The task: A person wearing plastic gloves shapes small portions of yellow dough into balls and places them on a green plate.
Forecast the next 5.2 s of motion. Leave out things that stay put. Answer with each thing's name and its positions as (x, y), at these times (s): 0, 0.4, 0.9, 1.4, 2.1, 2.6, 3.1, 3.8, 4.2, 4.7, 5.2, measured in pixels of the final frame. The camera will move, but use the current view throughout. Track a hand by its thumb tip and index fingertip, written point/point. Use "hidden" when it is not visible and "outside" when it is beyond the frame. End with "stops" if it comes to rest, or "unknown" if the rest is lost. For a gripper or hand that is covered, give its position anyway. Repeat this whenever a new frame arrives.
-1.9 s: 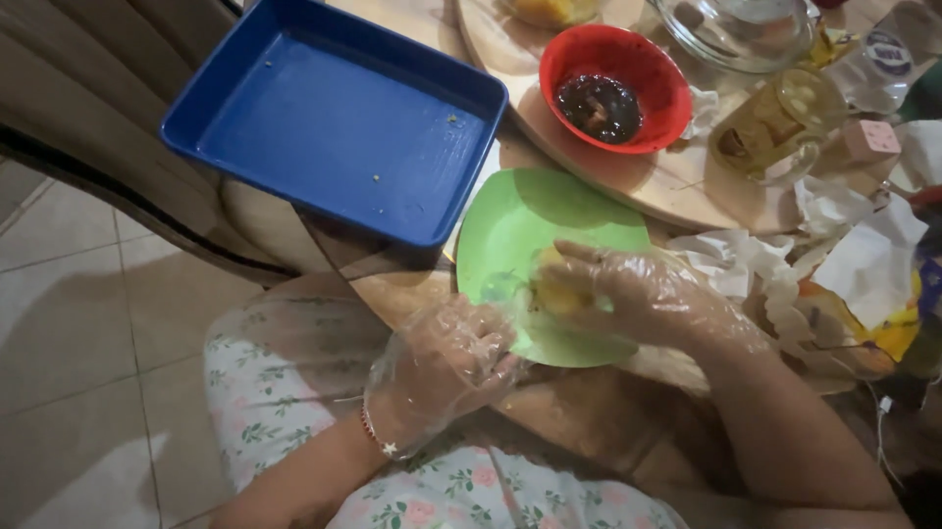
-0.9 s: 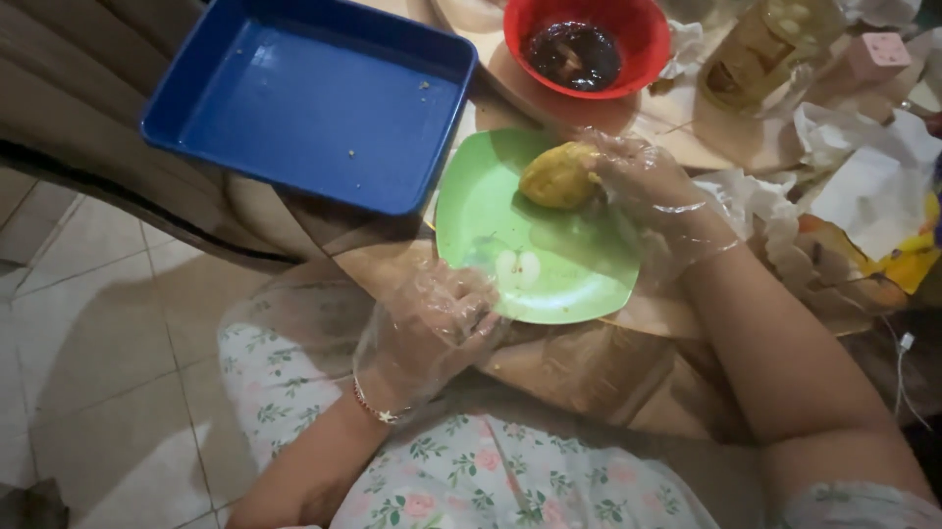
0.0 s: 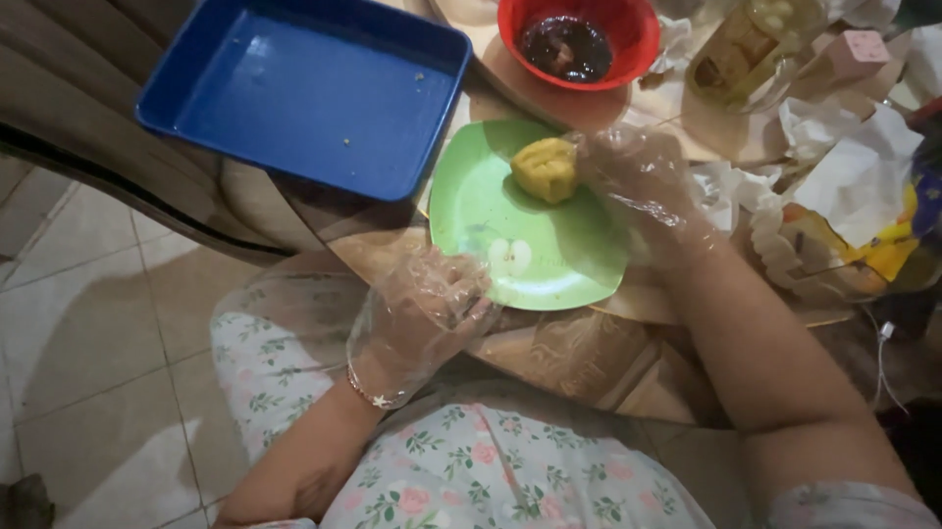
large yellow dough lump: (546, 169) (548, 171) (539, 166) (538, 175) (541, 169) (541, 169) (541, 169) (530, 173) (526, 178) (536, 179) (536, 179)
left hand: (492, 297)/(475, 291) (493, 296)/(485, 286) (486, 287)/(481, 280) (481, 297)/(475, 288) (483, 290)/(474, 278) (485, 290)/(478, 279) (483, 290)/(480, 264) (479, 290)/(478, 275) (478, 294)/(474, 283) stops
right hand: (579, 144)/(583, 142) (602, 110)/(604, 124) (578, 138)/(600, 162) (572, 144)/(577, 160) (605, 122)/(601, 145) (573, 124)/(585, 150) (574, 96)/(578, 132) (530, 141)/(545, 154) (518, 148)/(530, 164) (557, 119)/(574, 128) (575, 137)/(583, 141)

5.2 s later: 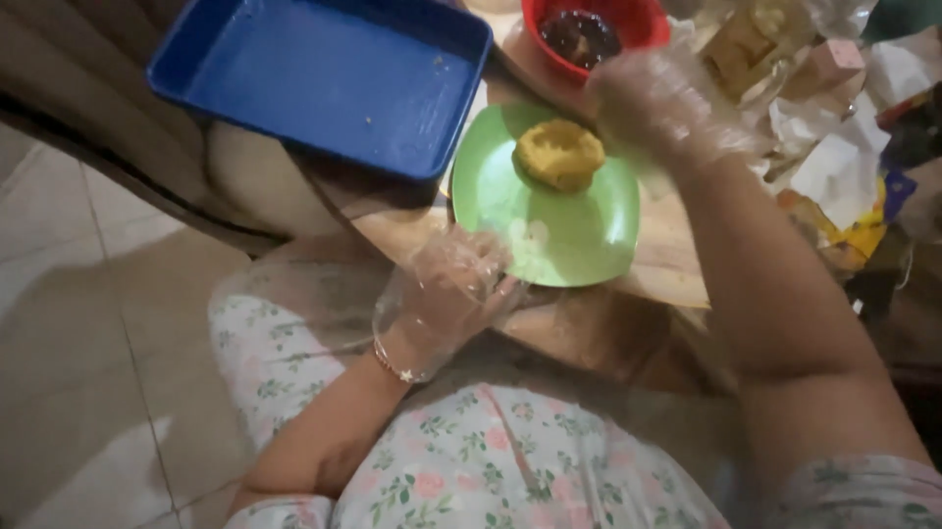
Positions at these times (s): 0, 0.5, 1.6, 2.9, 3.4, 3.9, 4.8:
large yellow dough lump: (559, 154) (550, 146) (542, 147) (542, 154) (549, 151) (569, 143) (581, 136)
left hand: (512, 269)/(505, 253) (514, 268)/(504, 254) (516, 271)/(501, 247) (508, 262)/(491, 243) (520, 244)/(496, 225) (569, 116)/(533, 118) (584, 148)/(580, 123)
right hand: (595, 112)/(600, 116) (593, 106)/(621, 121) (556, 125)/(556, 143) (530, 133)/(535, 146) (573, 153)/(588, 132) (577, 181)/(604, 145) (588, 150)/(584, 122)

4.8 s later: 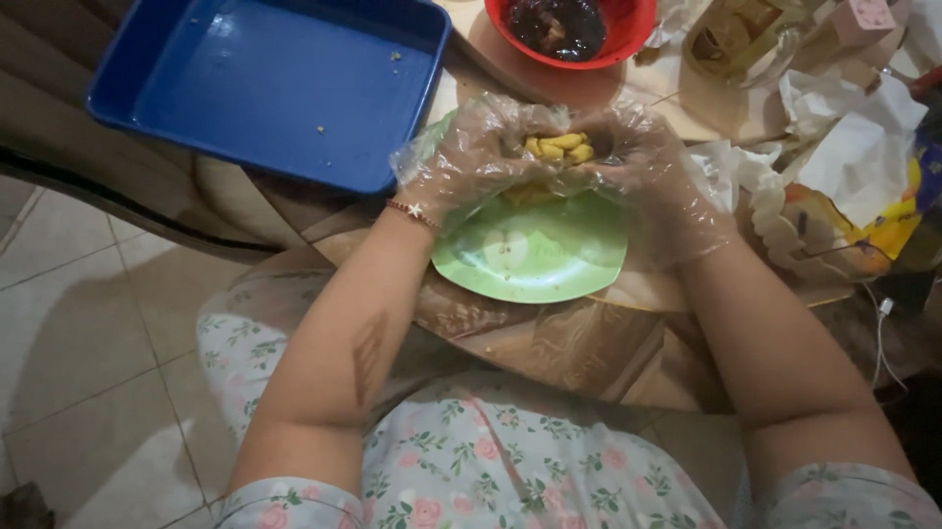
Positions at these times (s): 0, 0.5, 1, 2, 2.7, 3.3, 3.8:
large yellow dough lump: (551, 159) (560, 161) (558, 166) (542, 159) (536, 177) (570, 178) (570, 178)
left hand: (557, 170)/(552, 141) (542, 166)/(522, 147) (545, 159)/(545, 150) (516, 111)/(523, 108) (534, 87)/(549, 91) (523, 79)/(540, 60) (527, 88)/(543, 121)
right hand: (558, 175)/(555, 142) (567, 164)/(573, 144) (579, 162)/(583, 151) (598, 129)/(588, 112) (534, 158)/(530, 142) (631, 107)/(621, 107) (615, 124)/(648, 69)

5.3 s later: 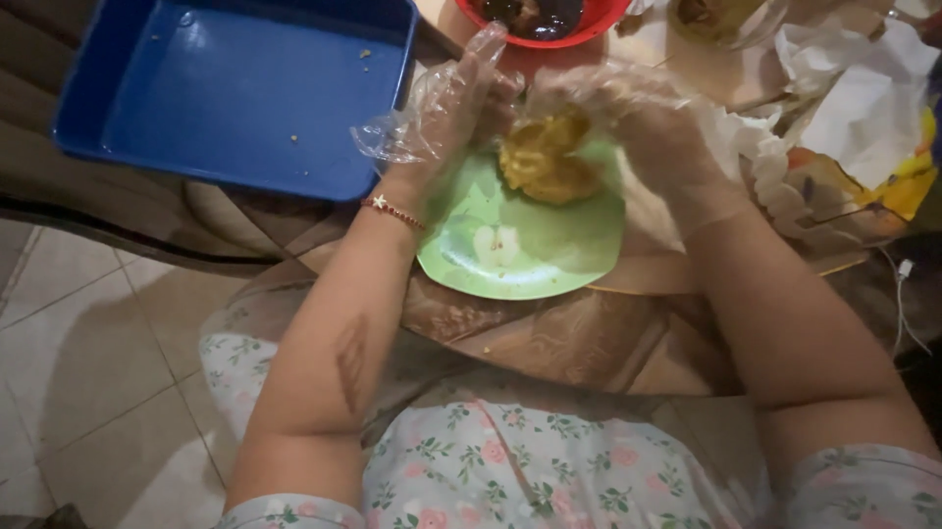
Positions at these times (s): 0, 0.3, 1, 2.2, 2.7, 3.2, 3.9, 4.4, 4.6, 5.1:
small yellow dough portion: (551, 134) (541, 143) hidden (537, 80) (507, 53) (523, 75) (572, 194) (620, 131) (635, 132) (517, 215)
left hand: (480, 65)/(516, 57) (527, 99)/(546, 76) (597, 134)/(581, 143) (567, 93)/(565, 73) (573, 37)/(560, 44) (572, 65)/(564, 67) (529, 191)/(561, 161) (503, 183)/(586, 169) (473, 187)/(563, 179) (431, 183)/(489, 187)
right hand: (610, 103)/(601, 104) (700, 25)/(617, 31) (675, 72)/(636, 69) (667, 87)/(653, 83) (645, 95)/(626, 90) (623, 90)/(597, 98) (559, 229)/(568, 176) (658, 80)/(616, 98) (659, 54)/(645, 96) (582, 178)/(493, 202)

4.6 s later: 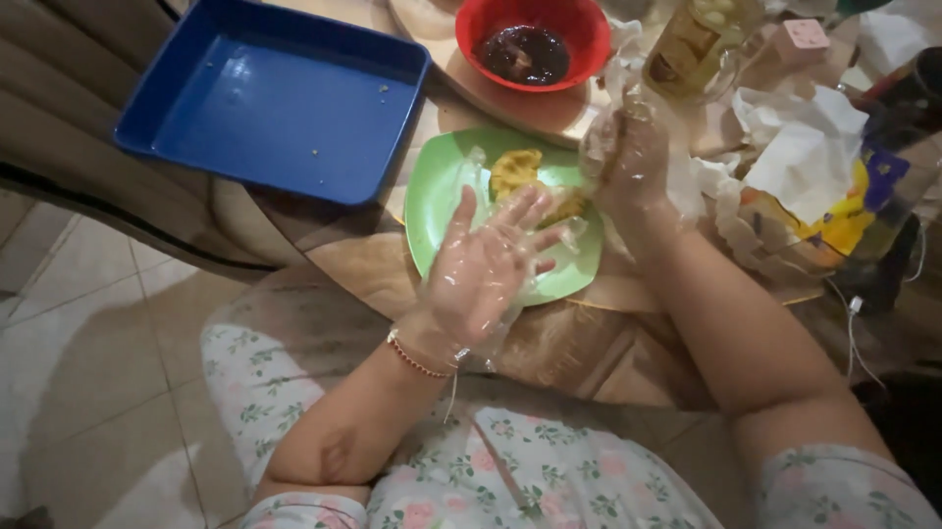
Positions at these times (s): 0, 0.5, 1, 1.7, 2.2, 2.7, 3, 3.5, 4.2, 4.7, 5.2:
small yellow dough portion: (608, 159) (496, 215) (462, 226) (454, 237) (507, 191) (559, 185) (596, 165) (575, 169) (504, 201) (456, 222) (451, 239)
left hand: (459, 187)/(535, 184) (426, 187)/(474, 191) (453, 182)/(471, 207) (437, 174)/(453, 227) (433, 177)/(491, 173) (476, 184)/(559, 196) (458, 207)/(542, 212) (446, 202)/(491, 212) (427, 201)/(484, 182) (481, 225)/(473, 199) (485, 260)/(471, 220)
right hand: (628, 95)/(616, 128) (546, 178)/(476, 201) (629, 116)/(569, 109) (610, 128)/(587, 119) (559, 173)/(532, 162) (554, 176)/(548, 195) (622, 103)/(573, 114) (556, 130)/(569, 181) (573, 157)/(527, 148) (576, 161)/(576, 132) (529, 164)/(536, 127)

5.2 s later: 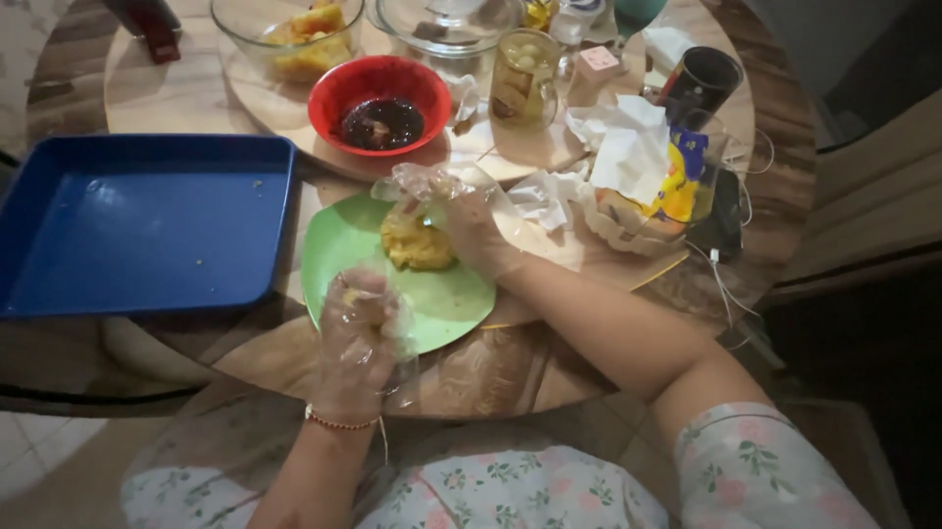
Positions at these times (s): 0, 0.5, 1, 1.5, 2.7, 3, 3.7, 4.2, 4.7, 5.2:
small yellow dough portion: (358, 300) (337, 289) (314, 250) (368, 240) (410, 152) (412, 163) (420, 181) (415, 132) (403, 137) (414, 140)
left hand: (396, 310)/(372, 277) (300, 274)/(302, 273) (239, 269)/(298, 228) (397, 300)/(382, 253) (405, 163)/(404, 127) (416, 173)/(408, 132) (425, 191)/(421, 157) (365, 136)/(386, 106) (382, 149)/(376, 120) (396, 160)/(389, 133)
right hand: (418, 210)/(412, 177) (435, 207)/(435, 207) (443, 211)/(420, 200) (387, 255)/(368, 214) (405, 180)/(429, 143) (424, 200)/(440, 170) (420, 209)/(437, 171) (442, 136)/(422, 120) (431, 144)/(437, 123) (439, 151)/(443, 142)

